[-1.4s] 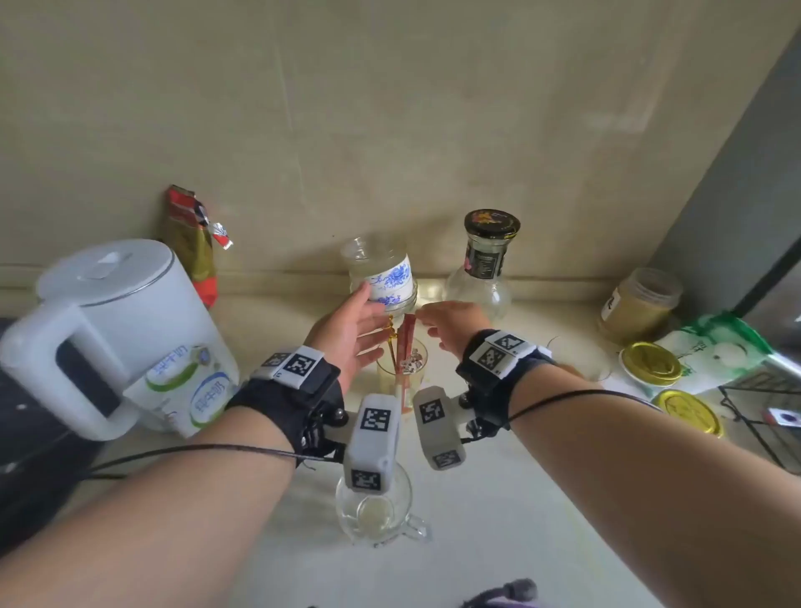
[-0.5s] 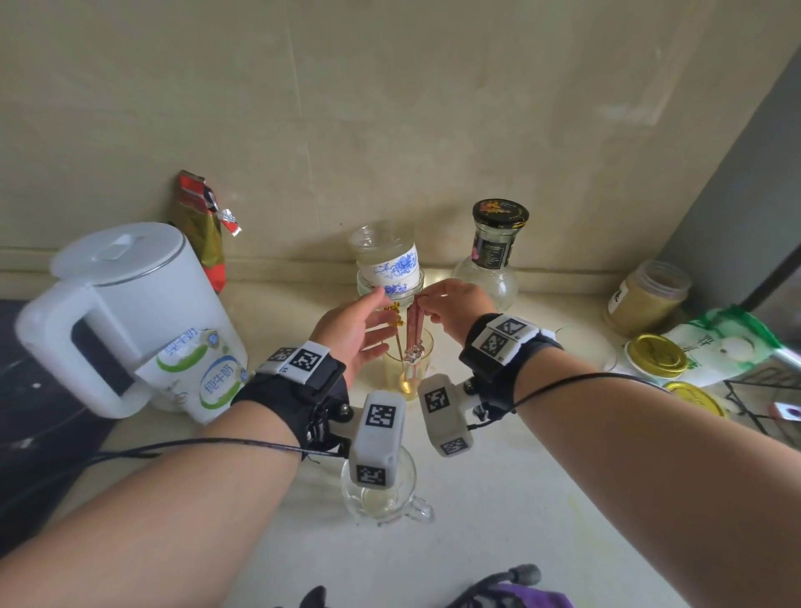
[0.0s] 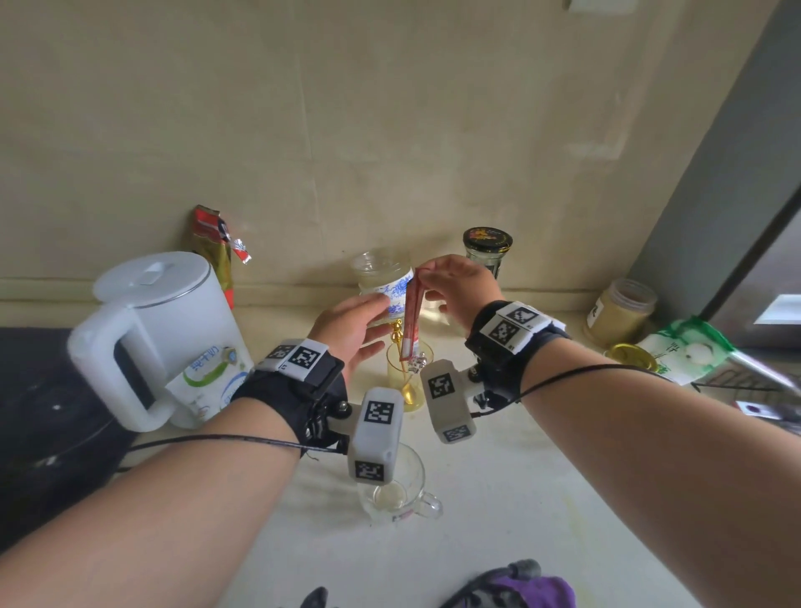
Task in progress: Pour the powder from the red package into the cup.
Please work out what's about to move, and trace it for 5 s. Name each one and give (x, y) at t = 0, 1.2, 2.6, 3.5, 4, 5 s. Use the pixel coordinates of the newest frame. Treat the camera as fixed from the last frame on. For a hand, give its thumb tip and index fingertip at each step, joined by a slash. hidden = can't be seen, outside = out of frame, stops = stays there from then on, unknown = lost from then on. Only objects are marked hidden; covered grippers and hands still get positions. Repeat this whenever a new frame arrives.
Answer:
red powder stick packet: (411, 318) (389, 387) (398, 377) (379, 385) stops
left hand: (386, 300)/(389, 300) (392, 374)/(391, 369) (369, 360)/(369, 361) (356, 379)/(358, 376) stops
right hand: (418, 271)/(417, 273) (378, 358)/(382, 362) (374, 368)/(387, 376) (363, 384)/(385, 391) (361, 385)/(391, 394) (384, 383)/(387, 388)

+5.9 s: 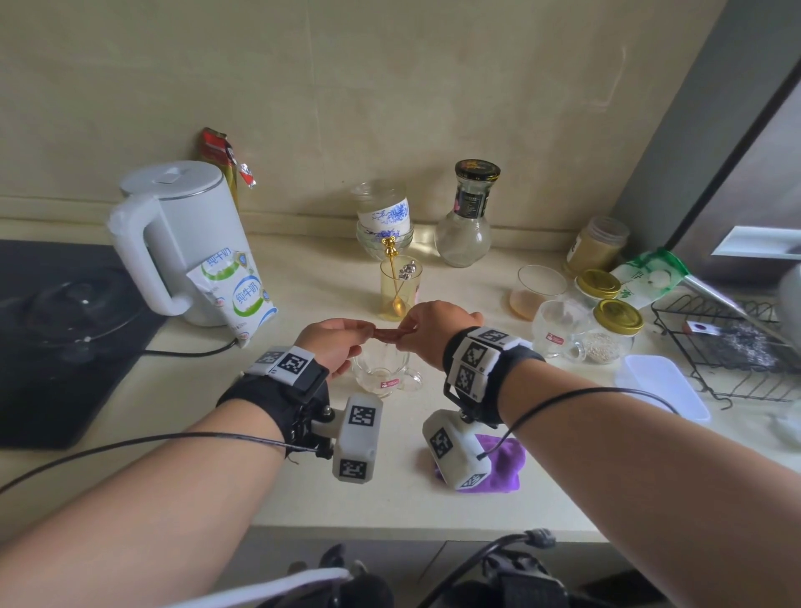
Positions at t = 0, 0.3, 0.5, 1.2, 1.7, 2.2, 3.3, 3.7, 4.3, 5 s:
red powder stick packet: (390, 336) (391, 339) (391, 338) (393, 327) (398, 291) (400, 261) (429, 272) (427, 264) (412, 247) (329, 230)
left hand: (370, 331)/(370, 327) (372, 332)/(370, 329) (373, 333)/(371, 329) (374, 321)/(373, 317) (377, 285)/(378, 282) (380, 255)/(381, 252) (387, 240)/(388, 238) (392, 247)/(394, 248) (397, 246)/(396, 244) (320, 222)/(321, 225)
right hand: (394, 337)/(403, 339) (392, 337)/(403, 342) (395, 338)/(403, 342) (396, 327)/(403, 331) (413, 289)/(408, 294) (414, 259)/(410, 266) (414, 260)/(416, 256) (417, 248)/(421, 250) (418, 226)/(421, 227) (333, 209)/(338, 216)

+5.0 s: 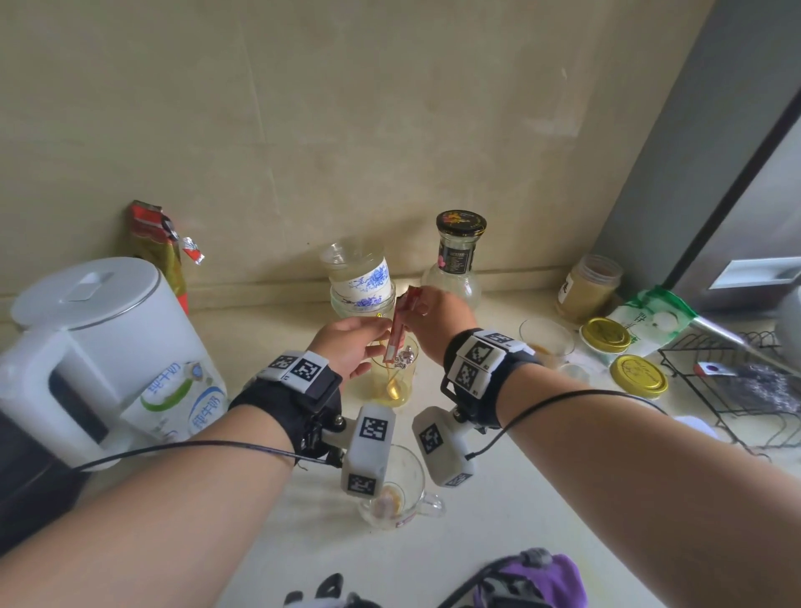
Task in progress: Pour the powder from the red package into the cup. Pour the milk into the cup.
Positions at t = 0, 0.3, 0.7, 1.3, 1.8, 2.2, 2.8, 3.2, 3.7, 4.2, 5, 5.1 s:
red powder stick packet: (398, 328) (312, 330) (242, 350) (219, 383) (796, 556) stops
white milk pouch: (179, 402) (179, 402) (179, 402) (179, 402) (179, 402) (179, 402) (179, 402) (369, 416) (440, 427) (460, 438) (446, 467) (446, 474)
left hand: (388, 320)/(389, 323) (319, 314)/(320, 316) (270, 329)/(275, 329) (244, 351)/(248, 351) (244, 358)/(246, 355) (251, 373)/(257, 369) (297, 396)/(301, 392) (352, 411)/(349, 415) (414, 410)/(415, 409) (423, 402)/(428, 411) (401, 394)/(412, 406) (405, 397)/(415, 404)
right hand: (401, 305)/(404, 310) (334, 310)/(336, 327) (286, 319)/(293, 341) (268, 342)/(278, 330) (276, 344)/(286, 329) (286, 361)/(296, 350) (330, 378)/(337, 373) (379, 365)/(384, 358) (439, 360)/(443, 365) (459, 370)/(466, 371) (447, 399)/(446, 397) (446, 407)/(450, 410)

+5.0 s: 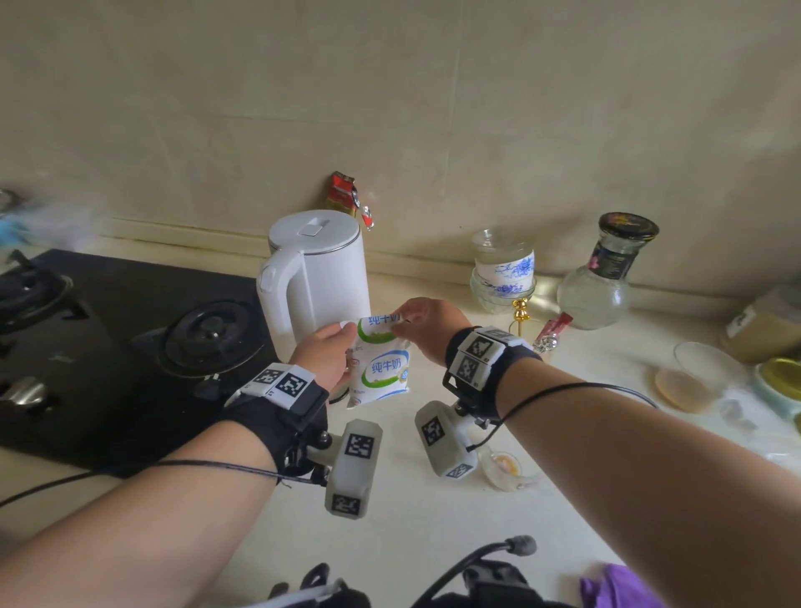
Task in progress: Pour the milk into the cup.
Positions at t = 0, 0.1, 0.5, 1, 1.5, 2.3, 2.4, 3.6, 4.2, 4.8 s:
white milk pouch: (378, 360) (377, 364) (378, 371) (358, 369) (350, 365) (344, 378) (344, 378) (345, 380) stops
left hand: (350, 325)/(360, 333) (353, 326)/(363, 333) (359, 327)/(363, 336) (380, 377)/(375, 371) (365, 385)/(359, 373) (354, 400)/(349, 382) (355, 400)/(348, 382) (355, 402)/(340, 386) stops
right hand: (389, 324)/(389, 324) (389, 330)/(392, 331) (384, 328)/(387, 332) (369, 326)/(372, 325) (371, 325)/(374, 324) (375, 342)/(375, 339) (378, 342)/(377, 339) (385, 350)/(381, 347) (383, 355)/(380, 351) (386, 357)/(382, 353)

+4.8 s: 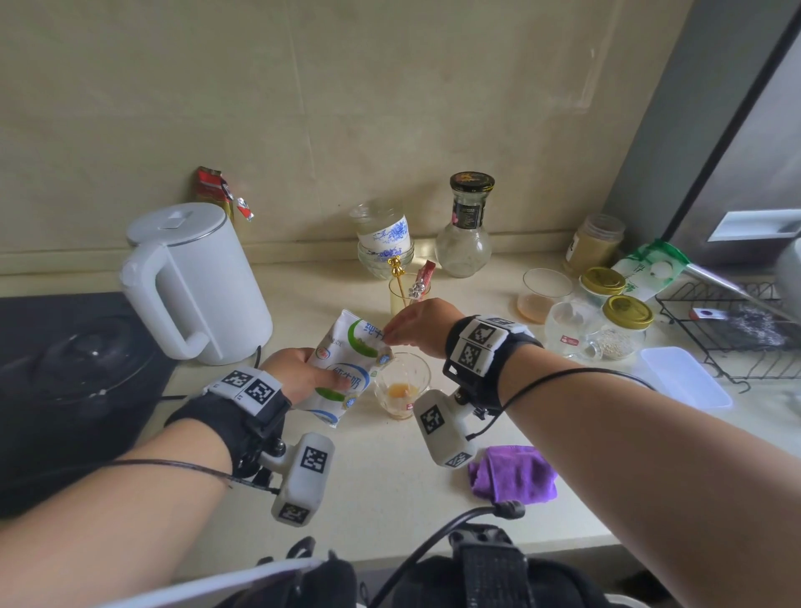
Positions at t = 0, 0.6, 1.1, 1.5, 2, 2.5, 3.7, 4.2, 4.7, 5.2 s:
white milk pouch: (344, 366) (344, 364) (342, 362) (325, 356) (275, 343) (250, 339) (238, 346) (242, 342) (258, 342) (290, 353)
left hand: (353, 388)/(340, 374) (353, 388)/(339, 373) (351, 387)/(338, 373) (333, 378)/(321, 365) (283, 362)/(273, 352) (256, 355)/(247, 348) (247, 354)/(239, 362) (249, 349)/(246, 349) (255, 344)/(256, 345) (286, 348)/(285, 362)
right hand: (383, 338)/(379, 335) (383, 337)/(379, 334) (383, 334)/(378, 332) (364, 327)/(361, 324) (308, 312)/(306, 310) (278, 309)/(277, 307) (241, 301)/(242, 303) (240, 300)/(240, 303) (253, 302)/(252, 304) (289, 308)/(287, 313)

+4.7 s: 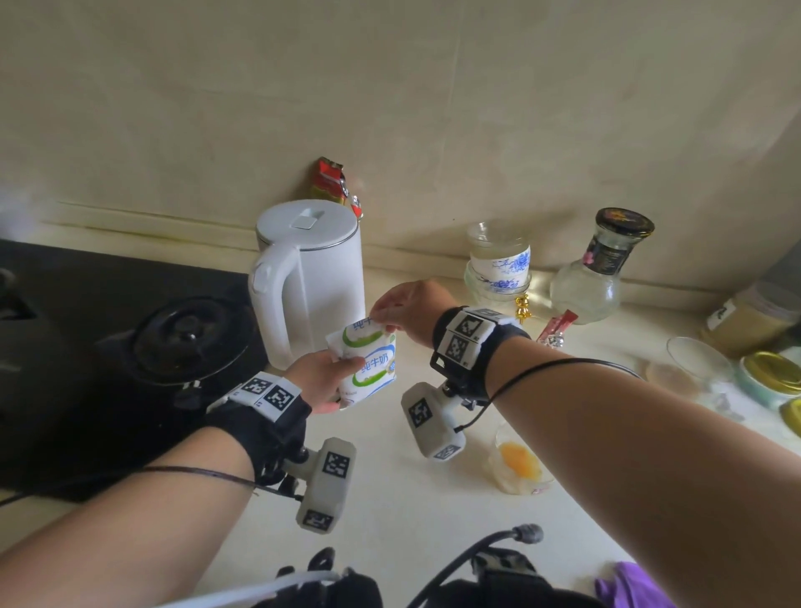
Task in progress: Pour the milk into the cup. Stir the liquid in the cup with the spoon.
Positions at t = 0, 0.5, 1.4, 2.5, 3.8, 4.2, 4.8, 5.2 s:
white milk pouch: (364, 360) (418, 400) (582, 395) (364, 471) stops
silver spoon with ornate top: (554, 340) (554, 340) (554, 340) (554, 340) (554, 340) (585, 400) (561, 381) (560, 352)
left hand: (362, 362)/(362, 362) (404, 381)/(401, 397) (526, 397)/(510, 390) (503, 335)/(487, 339) (550, 362)/(553, 364) (552, 394)/(552, 373) (519, 408)/(525, 400) (493, 402)/(499, 395)
right hand: (370, 316)/(371, 320) (417, 336)/(416, 343) (558, 337)/(559, 314) (548, 305)/(552, 296) (608, 356)/(613, 342) (585, 394)/(588, 389) (559, 369)/(569, 386) (559, 348)/(556, 343)

